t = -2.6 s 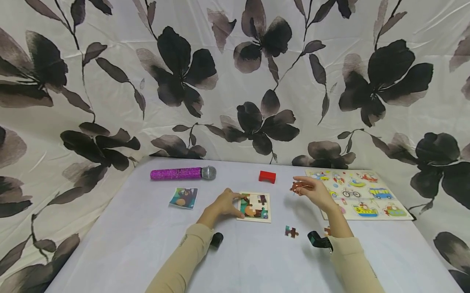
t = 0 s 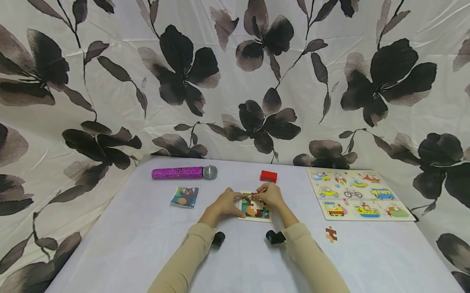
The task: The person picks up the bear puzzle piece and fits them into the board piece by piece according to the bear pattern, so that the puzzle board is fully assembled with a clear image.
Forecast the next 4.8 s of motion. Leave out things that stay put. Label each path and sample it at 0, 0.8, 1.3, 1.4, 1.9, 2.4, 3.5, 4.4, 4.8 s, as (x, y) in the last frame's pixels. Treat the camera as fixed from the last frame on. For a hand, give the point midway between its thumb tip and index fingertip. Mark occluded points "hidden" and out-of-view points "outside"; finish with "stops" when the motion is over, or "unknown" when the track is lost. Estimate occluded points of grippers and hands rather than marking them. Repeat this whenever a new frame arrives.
left hand: (239, 205) (245, 197) (243, 197) (243, 197) (244, 198) (244, 198) (248, 195) stops
right hand: (249, 194) (248, 195) (248, 195) (247, 194) (256, 197) stops

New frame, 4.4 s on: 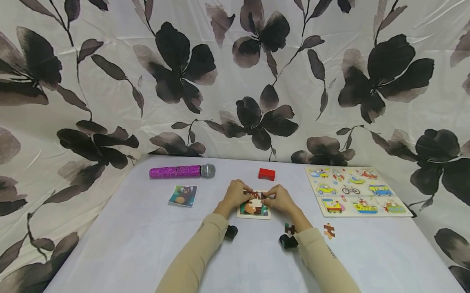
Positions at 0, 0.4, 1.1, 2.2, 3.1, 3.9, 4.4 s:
left hand: (246, 193) (247, 194) (248, 192) (248, 194) (244, 194) (237, 199) (237, 199)
right hand: (255, 197) (255, 197) (255, 197) (255, 196) (253, 198) (256, 195) (284, 199)

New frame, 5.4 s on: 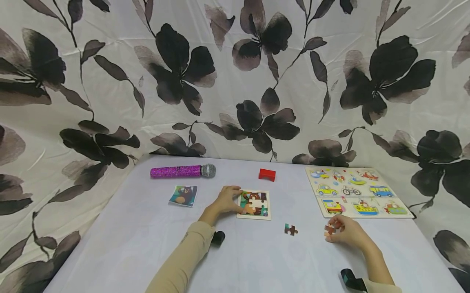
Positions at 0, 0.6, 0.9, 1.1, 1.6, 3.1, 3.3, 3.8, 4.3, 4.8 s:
orange and brown puzzle piece: (330, 230) (311, 197) (297, 190) (289, 190) (260, 197) (254, 202) stops
right hand: (319, 229) (299, 195) (285, 188) (278, 187) (253, 195) (245, 204) stops

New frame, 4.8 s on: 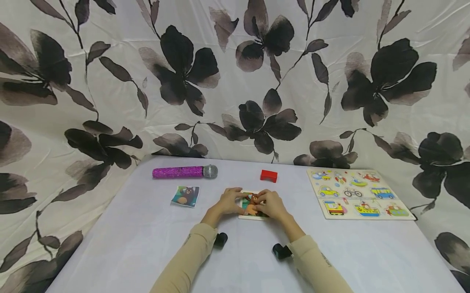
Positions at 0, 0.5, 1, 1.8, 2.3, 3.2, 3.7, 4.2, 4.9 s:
teal and brown puzzle piece: (292, 230) (292, 230) (292, 230) (291, 214) (287, 193) (279, 186) (270, 198) (266, 201) (265, 203)
right hand: (247, 204) (262, 202) (283, 226) (282, 212) (281, 189) (274, 184) (261, 195) (256, 200) (256, 201)

